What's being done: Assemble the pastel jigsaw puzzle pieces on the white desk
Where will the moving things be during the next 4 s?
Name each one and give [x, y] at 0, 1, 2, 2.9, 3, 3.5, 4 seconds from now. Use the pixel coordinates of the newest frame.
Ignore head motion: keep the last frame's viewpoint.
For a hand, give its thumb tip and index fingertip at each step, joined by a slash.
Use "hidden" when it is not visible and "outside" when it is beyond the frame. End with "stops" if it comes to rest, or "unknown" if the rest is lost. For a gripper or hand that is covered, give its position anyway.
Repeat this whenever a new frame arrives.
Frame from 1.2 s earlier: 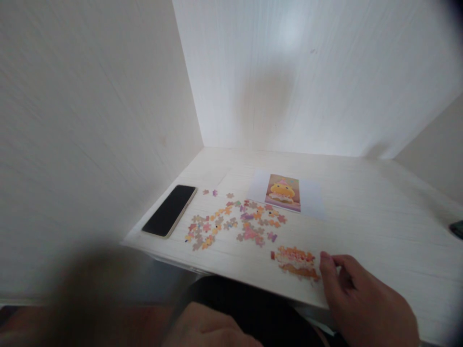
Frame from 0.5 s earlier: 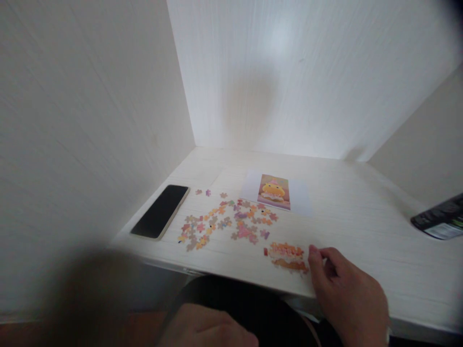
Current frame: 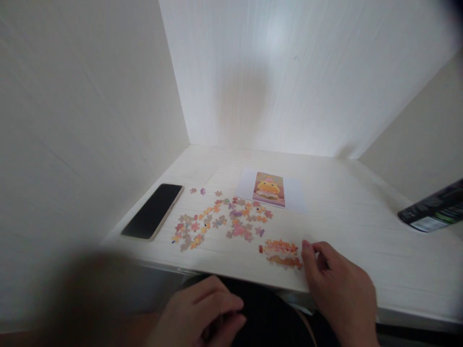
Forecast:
pale pink puzzle piece: [249, 236] [249, 233] [258, 248] [267, 253] stops
right hand: [303, 247]/[309, 255] [306, 245]/[309, 256] [306, 245]/[308, 256] [296, 263]/[287, 256] stops

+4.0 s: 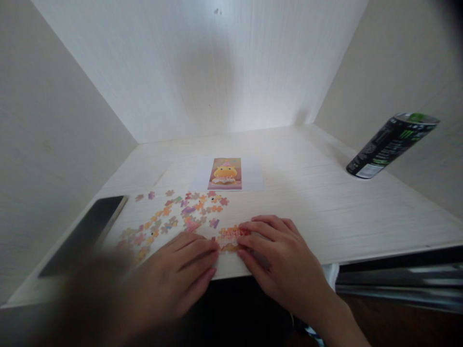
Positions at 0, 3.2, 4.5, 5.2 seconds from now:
left hand: [213, 265]/[223, 259] outside/[132, 346] [201, 258]/[197, 232] [212, 224]/[211, 229]
right hand: [243, 252]/[236, 246] [257, 264]/[260, 250] [259, 257]/[295, 269] [264, 256]/[293, 269]

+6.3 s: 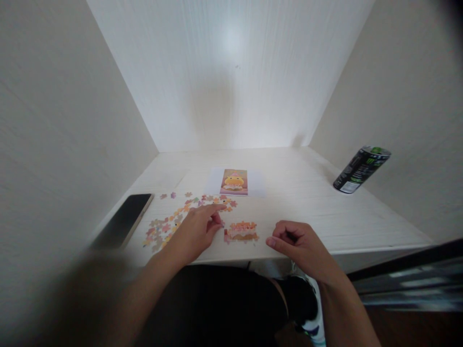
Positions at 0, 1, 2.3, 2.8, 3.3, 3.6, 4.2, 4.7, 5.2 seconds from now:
purple puzzle piece: [221, 226] [230, 230] [238, 245] stops
left hand: [218, 225]/[226, 209] [230, 228]/[226, 217] [226, 266]/[233, 244] [227, 269]/[234, 244] [226, 267]/[234, 244] [226, 268]/[235, 245] [221, 260]/[231, 240] [223, 266]/[233, 244] [221, 265]/[232, 245]
right hand: [265, 239]/[276, 248] [264, 238]/[266, 234] [241, 245]/[237, 244] [239, 245]/[234, 245] [241, 249]/[236, 241] [238, 254]/[236, 243] [250, 248]/[244, 236] [239, 256]/[234, 242] [256, 244]/[250, 228]

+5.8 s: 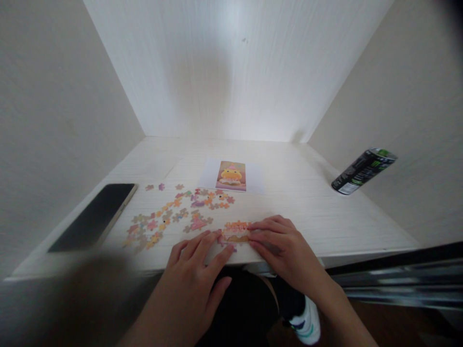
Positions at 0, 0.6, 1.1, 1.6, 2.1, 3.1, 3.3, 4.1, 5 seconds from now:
left hand: [221, 275]/[235, 251] [219, 275]/[226, 255] [126, 256]/[131, 243] [126, 254]/[131, 246] [135, 239]/[138, 232] [136, 240]/[139, 229] [136, 241]/[139, 230] [132, 240]/[138, 231] [178, 225]/[187, 210]

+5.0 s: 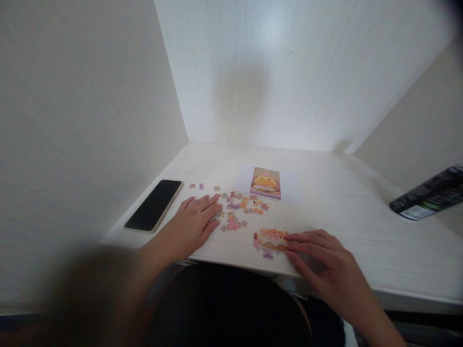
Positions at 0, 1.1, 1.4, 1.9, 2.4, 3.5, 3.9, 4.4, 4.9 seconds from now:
purple striped puzzle piece: [233, 205] [233, 205] [233, 205] [233, 205] [233, 205] [233, 205] [233, 205] [232, 206] [250, 218]
left hand: [218, 221]/[225, 209] [203, 239]/[205, 230] [210, 241]/[214, 238] [198, 235]/[205, 231] [224, 216]/[223, 215] [218, 214]/[223, 214] [218, 216]/[223, 216] [214, 211]/[217, 211] [188, 215]/[191, 211]
right hand: [293, 256]/[285, 248] [291, 256]/[285, 247] [291, 256]/[285, 248] [292, 256]/[285, 247] [299, 248]/[296, 241] [297, 230]/[292, 231] [256, 194]/[249, 194] [237, 205]/[235, 207] [252, 217]/[256, 218]

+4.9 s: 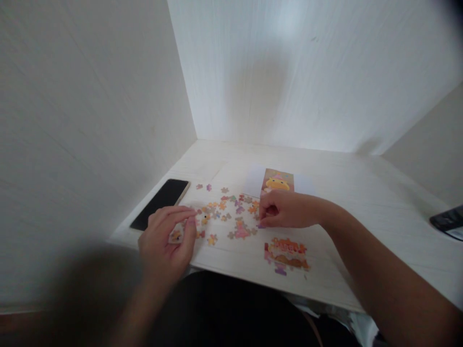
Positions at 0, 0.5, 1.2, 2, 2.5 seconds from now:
left hand: [193, 220]/[197, 217] [183, 241]/[186, 236] [178, 250]/[184, 246] stops
right hand: [262, 225]/[266, 226] [257, 200]/[253, 201] [248, 201]/[239, 203] [249, 205]/[242, 203] [249, 204]/[240, 199]

